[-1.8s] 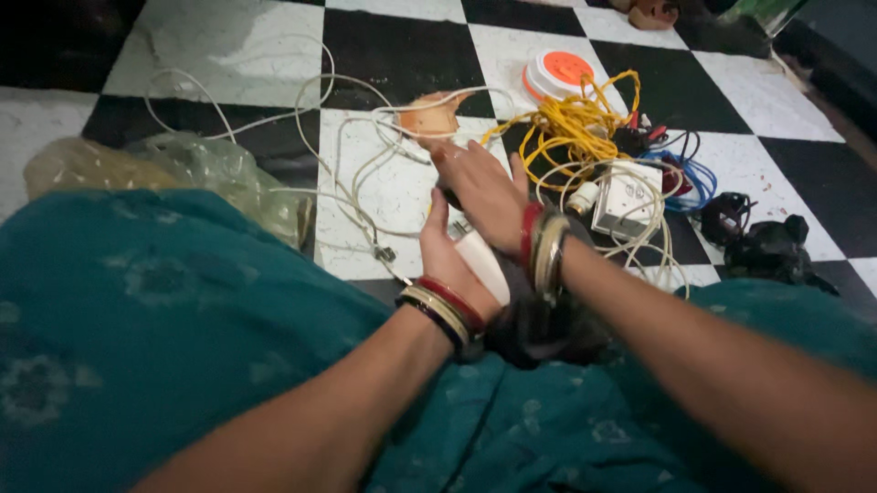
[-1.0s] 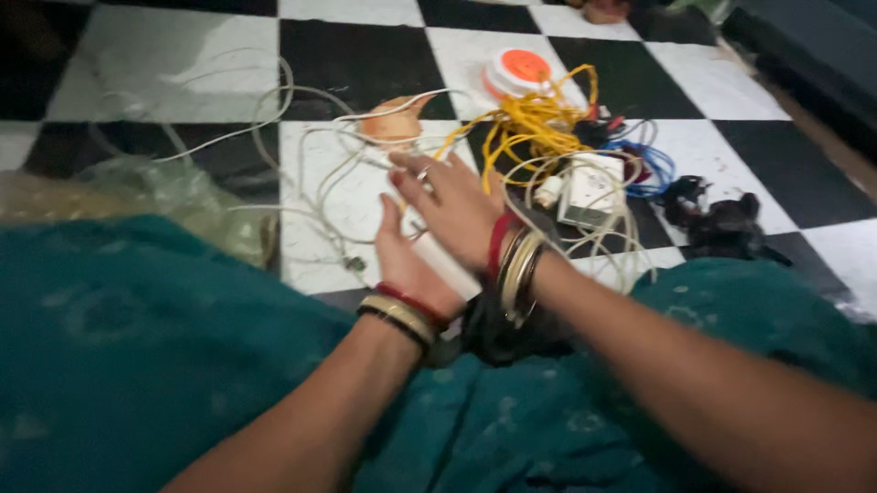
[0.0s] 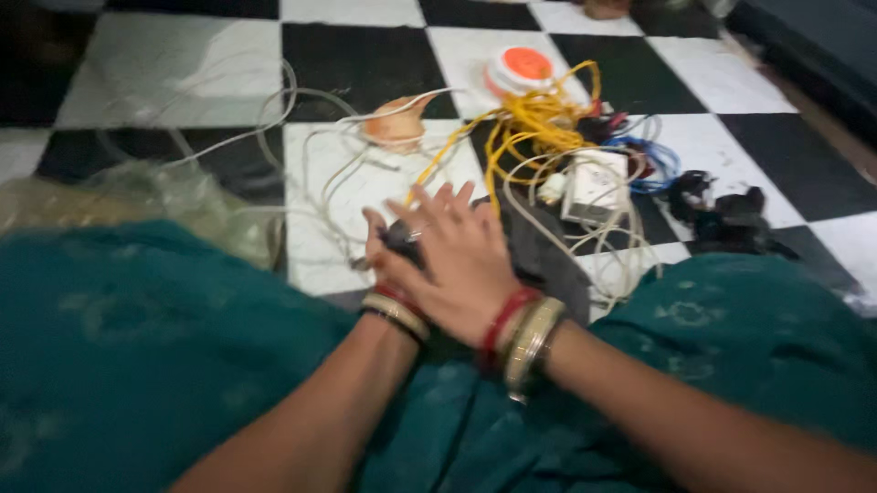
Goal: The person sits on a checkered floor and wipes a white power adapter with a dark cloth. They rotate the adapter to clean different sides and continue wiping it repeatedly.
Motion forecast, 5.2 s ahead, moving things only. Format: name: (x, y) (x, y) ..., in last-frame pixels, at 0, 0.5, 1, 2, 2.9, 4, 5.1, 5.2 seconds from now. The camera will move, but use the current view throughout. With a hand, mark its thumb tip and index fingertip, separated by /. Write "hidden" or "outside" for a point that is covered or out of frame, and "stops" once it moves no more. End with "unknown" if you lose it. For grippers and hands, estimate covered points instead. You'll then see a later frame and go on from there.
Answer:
white power adapter: (426, 246) (434, 244) (441, 242) hidden hidden (404, 234) (429, 248) (429, 243)
dark gray cloth: (537, 267) (536, 260) (533, 283) (539, 269) (550, 266) (552, 275) (549, 250) (544, 251)
left hand: (363, 213)/(447, 184) (369, 192)/(443, 163) (373, 197)/(442, 176) (389, 205)/(454, 196) (406, 190)/(468, 183) (361, 188)/(443, 171) (380, 179)/(455, 170) (371, 178)/(448, 167)
right hand: (385, 263)/(395, 208) (399, 236)/(398, 188) (486, 229)/(505, 178) (405, 217)/(417, 181) (418, 240)/(406, 188) (413, 264)/(432, 195) (421, 217)/(430, 179) (429, 222)/(438, 183)

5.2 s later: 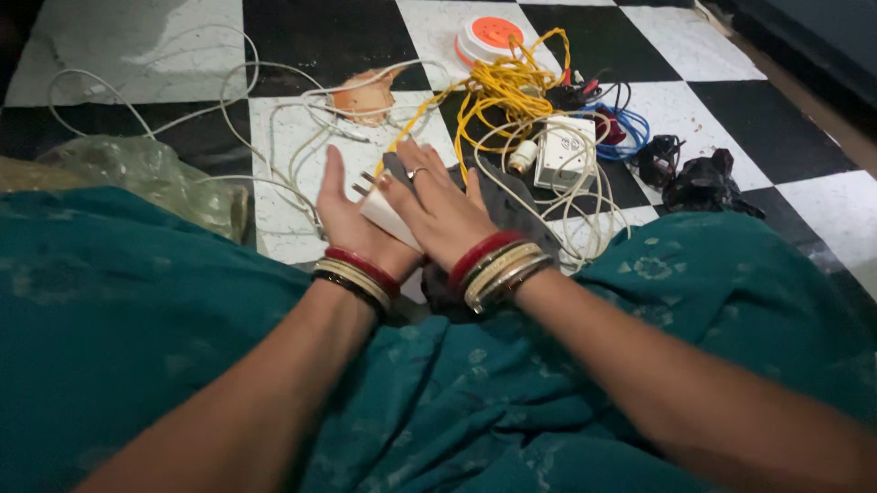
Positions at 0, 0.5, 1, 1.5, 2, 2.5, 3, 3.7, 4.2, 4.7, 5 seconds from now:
white power adapter: (388, 216) (384, 200) (418, 209) (408, 200) (406, 203) (400, 205) (399, 206) (246, 141) (259, 160) (289, 173) (366, 165)
dark gray cloth: (504, 219) (497, 254) (475, 260) (455, 277) (515, 241) (515, 238) (492, 216) (488, 265) stops
white USB cable: (295, 160) (295, 160) (295, 160) (295, 160) (295, 160) (295, 160) (295, 160) (295, 160) (311, 191) (440, 112) (465, 170)
left hand: (323, 151)/(403, 138) (310, 184)/(373, 153) (367, 141)/(444, 161) (355, 142)/(407, 173) (338, 151)/(428, 169) (351, 154)/(436, 159) (333, 155)/(394, 151) (189, 139)/(222, 143) (255, 155)/(281, 152) (266, 147)/(290, 144) (329, 136)/(350, 133)
right hand: (384, 194)/(394, 155) (512, 220)/(519, 186) (458, 164)/(449, 152) (423, 226)/(424, 211) (417, 244)/(418, 232) (405, 240)/(406, 227) (433, 259)/(430, 246) (515, 199)/(505, 183) (384, 245)/(394, 241) (668, 62)/(646, 69) (643, 44)/(625, 44)

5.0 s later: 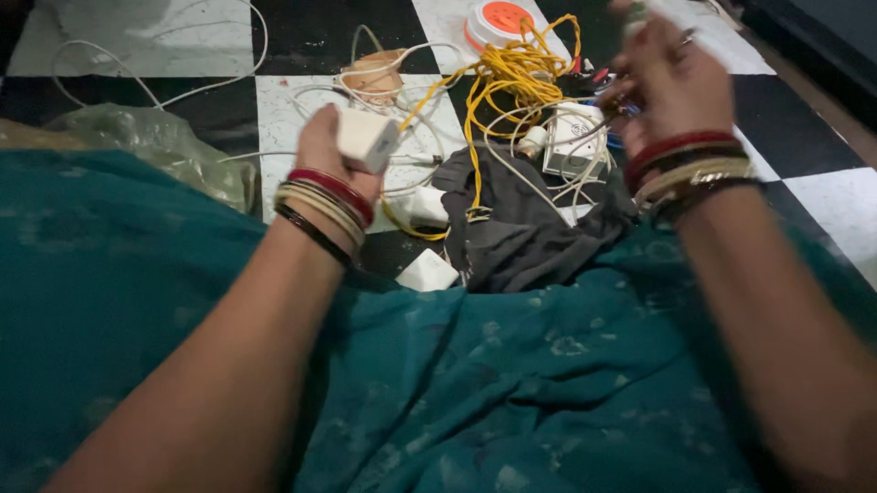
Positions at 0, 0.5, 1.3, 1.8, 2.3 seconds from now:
white power adapter: (366, 138) (421, 124) (418, 132) (434, 136) (439, 135)
white USB cable: (473, 144) (473, 197) (473, 152) (479, 139) (486, 124)
left hand: (329, 105)/(351, 103) (393, 105)/(420, 101) (390, 108)/(427, 102) (401, 106)/(434, 111) (412, 109)/(438, 121)
right hand: (661, 25)/(641, 25) (555, 108)/(545, 99) (477, 149)/(475, 146) (466, 158)/(471, 154) (464, 147)/(464, 150)

